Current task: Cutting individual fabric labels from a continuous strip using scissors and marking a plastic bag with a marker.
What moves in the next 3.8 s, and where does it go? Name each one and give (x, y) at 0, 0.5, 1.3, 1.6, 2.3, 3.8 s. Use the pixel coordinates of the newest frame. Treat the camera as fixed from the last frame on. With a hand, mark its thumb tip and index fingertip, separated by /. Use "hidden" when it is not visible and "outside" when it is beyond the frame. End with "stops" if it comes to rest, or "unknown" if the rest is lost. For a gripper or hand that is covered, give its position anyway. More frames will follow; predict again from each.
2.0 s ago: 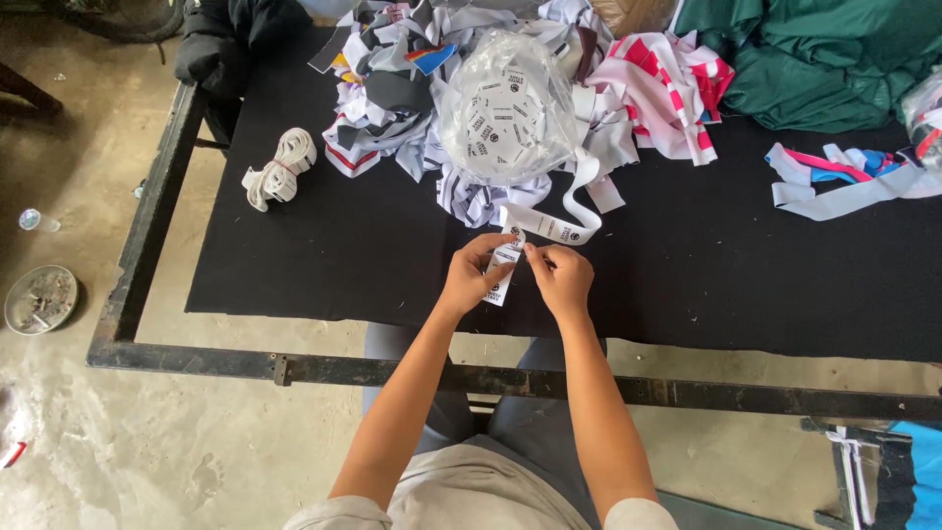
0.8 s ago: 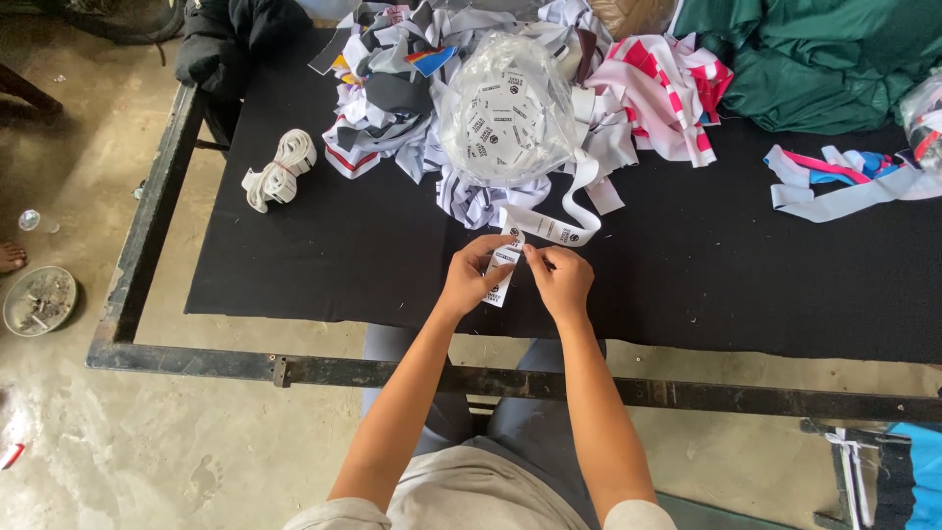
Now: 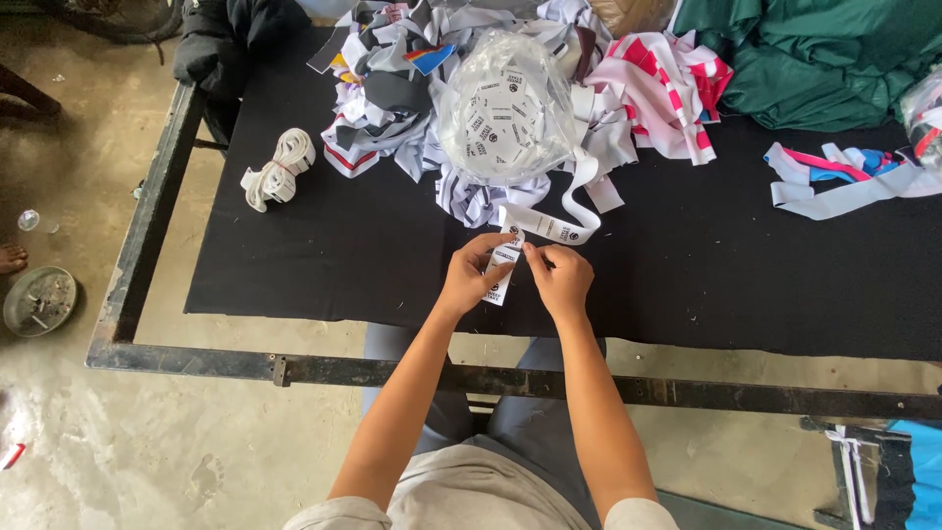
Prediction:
right hand: (527, 246)/(534, 263) (526, 246)/(532, 261) (522, 247)/(529, 263) (521, 246)/(529, 261) (519, 246)/(530, 261) (511, 251)/(516, 255)

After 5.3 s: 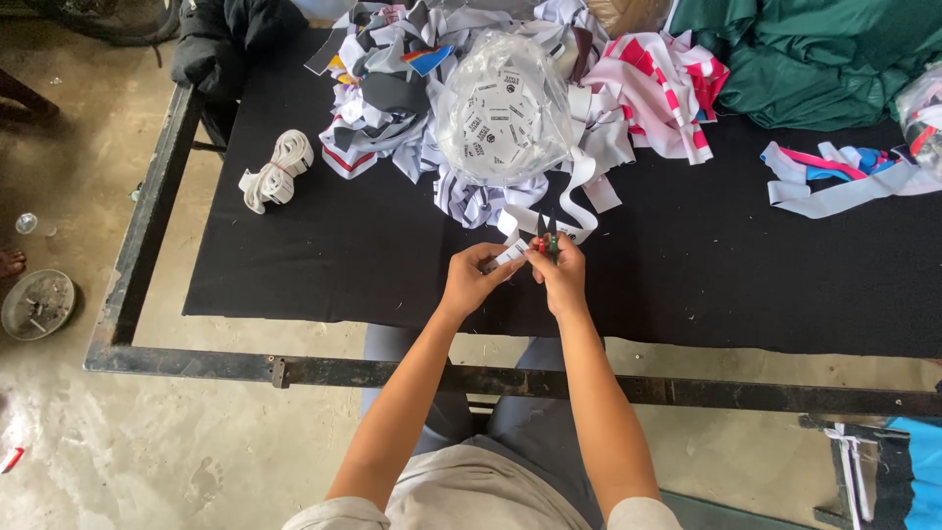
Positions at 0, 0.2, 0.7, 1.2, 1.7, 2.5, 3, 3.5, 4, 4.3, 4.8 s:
white printed label strip: (568, 230) (570, 230) (573, 232) (572, 233) (568, 234) (529, 222) (536, 224) (541, 223) (544, 223) (534, 220) (544, 222)
small thread snips: (548, 238) (552, 239) (554, 238) (554, 239) (546, 244) (545, 126) (501, 98) (530, 118) (518, 108) (511, 93) (550, 135)
single white fabric label: (509, 255) (511, 259) (509, 263) (509, 262) (509, 256) (506, 137) (487, 117) (507, 131) (505, 132) (502, 143) (504, 144)
left hand: (522, 265)/(513, 252) (522, 265)/(512, 251) (516, 262)/(505, 257) (515, 258)/(500, 259) (511, 255)/(494, 259) (509, 250)/(494, 255) (515, 252)/(500, 257) (519, 255)/(503, 257) (523, 256)/(508, 257) (523, 257)/(507, 258) (521, 250)/(510, 249)
right hand: (525, 250)/(534, 245) (530, 247)/(539, 244) (530, 246)/(539, 243) (531, 246)/(540, 243) (531, 250)/(533, 250) (528, 132)/(531, 125) (492, 113)/(495, 95) (516, 131)/(520, 127) (509, 129)/(511, 121) (508, 111)/(513, 104) (529, 126)/(528, 136)

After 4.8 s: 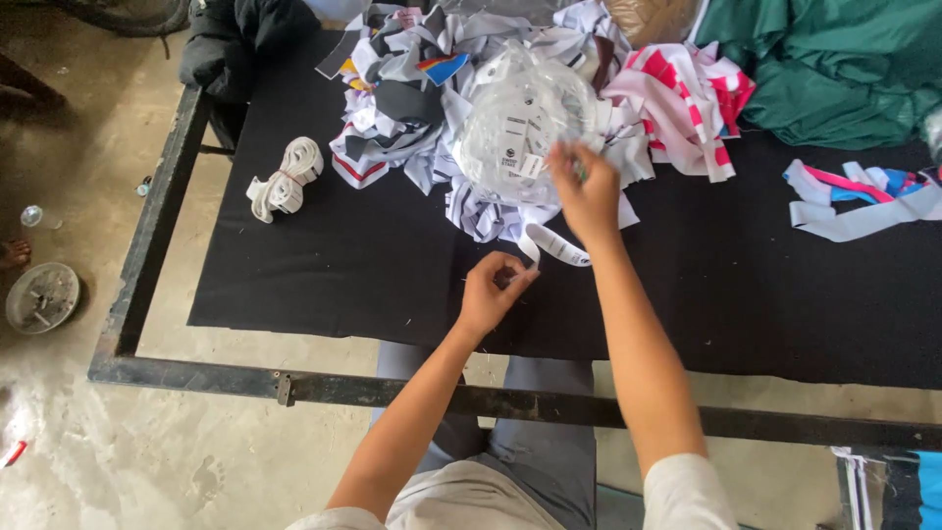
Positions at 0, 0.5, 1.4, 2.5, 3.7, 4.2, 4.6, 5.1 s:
white printed label strip: (559, 246) (581, 264) (579, 262) stops
small thread snips: (570, 159) (539, 275) (541, 258) (535, 275) stops
left hand: (534, 275)/(524, 273) (517, 270)/(507, 266) (505, 260)/(509, 253) (521, 276)/(525, 272) stops
right hand: (548, 150)/(546, 159) (521, 273)/(518, 263) (543, 263)/(529, 269) (541, 273)/(537, 283) stops

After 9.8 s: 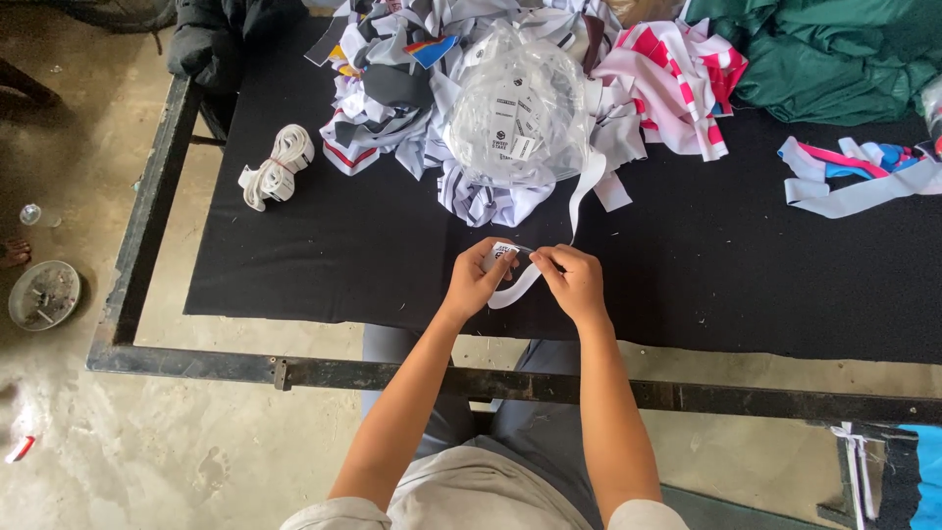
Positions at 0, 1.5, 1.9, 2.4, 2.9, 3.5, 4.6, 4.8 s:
white printed label strip: (574, 233) (575, 234) (575, 232) (517, 283) (507, 272) (521, 244) (552, 256) (523, 281)
small thread snips: (527, 250) (528, 251) (529, 246) (541, 263) (526, 269) (527, 275) (610, 254) (547, 268)
left hand: (510, 253)/(516, 253) (510, 253)/(517, 253) (512, 249)/(519, 255) (512, 252)/(518, 247) (503, 245)/(507, 243) (498, 243)/(499, 240) (429, 225)/(425, 218) (471, 235)/(457, 220)
right hand: (533, 251)/(532, 258) (532, 250)/(531, 259) (537, 247)/(535, 256) (512, 266)/(522, 245) (505, 269)/(507, 249) (505, 277)/(503, 246) (595, 232)/(599, 235) (540, 263)/(534, 255)

